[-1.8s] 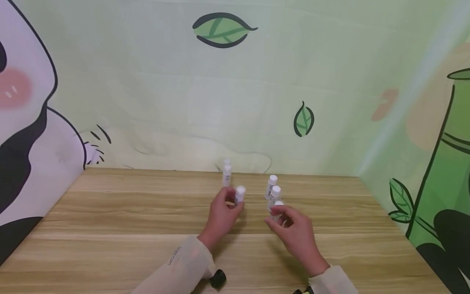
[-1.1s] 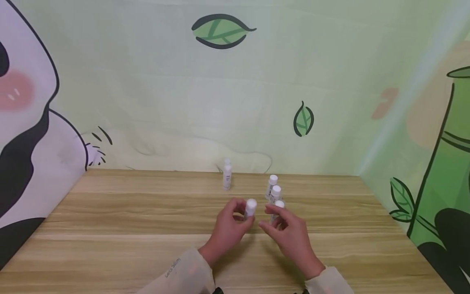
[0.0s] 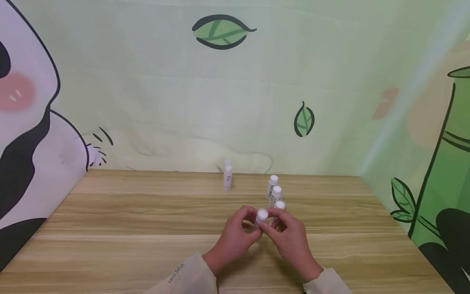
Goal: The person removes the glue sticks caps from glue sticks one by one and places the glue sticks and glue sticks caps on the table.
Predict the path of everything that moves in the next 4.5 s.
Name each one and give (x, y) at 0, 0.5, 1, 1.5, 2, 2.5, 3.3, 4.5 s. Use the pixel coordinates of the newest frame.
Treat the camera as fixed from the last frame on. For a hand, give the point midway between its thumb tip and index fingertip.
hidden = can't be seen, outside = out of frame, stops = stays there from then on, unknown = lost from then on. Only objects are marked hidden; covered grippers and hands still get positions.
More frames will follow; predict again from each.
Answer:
white glue stick: (261, 220) (261, 221) (262, 222) (262, 222) (260, 224) (260, 224) (267, 229) (282, 230)
translucent glue stick cap: (263, 215) (263, 215) (264, 215) (266, 213) (269, 216) (276, 221) (282, 231) (290, 230)
left hand: (257, 215) (258, 216) (259, 217) (259, 218) (257, 217) (257, 216) (263, 222) (277, 221)
right hand: (257, 212) (257, 212) (258, 211) (261, 209) (262, 212) (268, 215) (274, 225) (281, 223)

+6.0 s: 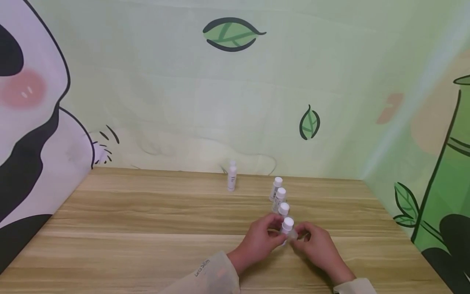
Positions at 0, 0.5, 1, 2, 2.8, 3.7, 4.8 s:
left hand: (280, 222) (280, 221) (274, 216) (252, 195) (240, 185) (232, 178) (231, 174)

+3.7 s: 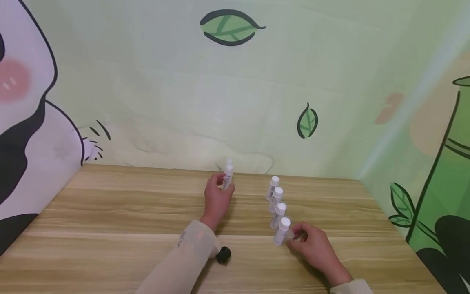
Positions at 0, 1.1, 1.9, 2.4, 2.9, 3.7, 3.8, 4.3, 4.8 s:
white glue stick: (228, 176) (228, 176) (228, 176) (231, 177) (239, 187) (254, 215) (256, 221) (268, 238) (276, 249)
translucent glue stick cap: (229, 168) (229, 168) (229, 168) (231, 169) (239, 180) (255, 205) (258, 211) (270, 228) (279, 239)
left hand: (228, 177) (227, 173) (227, 173) (228, 175) (236, 184) (249, 208) (252, 213) (262, 227) (269, 237)
right hand: (282, 230) (282, 229) (282, 229) (282, 229) (286, 227) (277, 236) (276, 236) (271, 233) (271, 231)

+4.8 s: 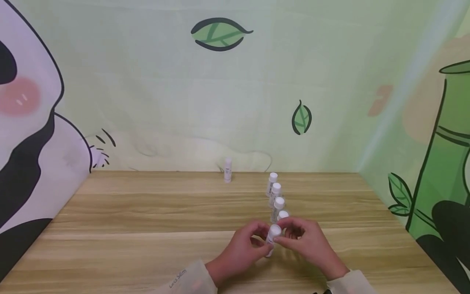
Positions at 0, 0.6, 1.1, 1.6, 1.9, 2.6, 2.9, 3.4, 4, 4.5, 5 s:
white glue stick: (272, 240) (272, 241) (271, 241) (268, 235) (265, 227) (262, 211) (262, 207) stops
translucent glue stick cap: (275, 231) (275, 231) (276, 230) (296, 211) (299, 210) (299, 210) (296, 210) (294, 212) stops
left hand: (268, 231) (269, 232) (267, 232) (264, 226) (262, 219) (258, 203) (259, 200) (261, 199) (261, 199) (253, 195) (234, 180)
right hand: (269, 225) (268, 226) (270, 223) (289, 205) (291, 203) (291, 203) (289, 204) (288, 206) stops

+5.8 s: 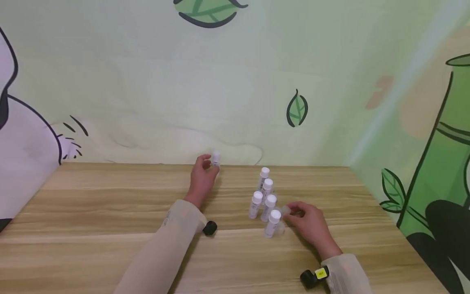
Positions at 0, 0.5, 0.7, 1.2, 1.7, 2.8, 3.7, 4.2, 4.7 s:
white glue stick: (215, 163) (216, 163) (216, 163) (216, 165) (220, 173) (242, 223) (248, 240) (248, 240) (246, 236)
translucent glue stick cap: (216, 155) (216, 155) (216, 155) (216, 157) (220, 162) (245, 211) (252, 228) (252, 229) (269, 214)
left hand: (214, 160) (216, 159) (216, 159) (217, 160) (220, 167) (241, 213) (247, 228) (247, 229) (245, 223)
right hand: (279, 205) (279, 205) (279, 206) (280, 205) (284, 200) (252, 211) (242, 223) (243, 222) (260, 207)

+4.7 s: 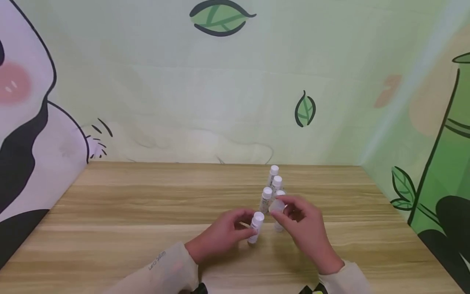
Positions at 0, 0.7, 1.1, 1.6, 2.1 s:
white glue stick: (256, 228) (261, 214) (267, 212) (268, 214) (269, 216)
translucent glue stick cap: (277, 207) (299, 205) (299, 211) (298, 217) (297, 217)
left hand: (255, 217) (258, 206) (263, 204) (265, 207) (265, 208)
right hand: (268, 201) (289, 196) (290, 203) (290, 210) (289, 211)

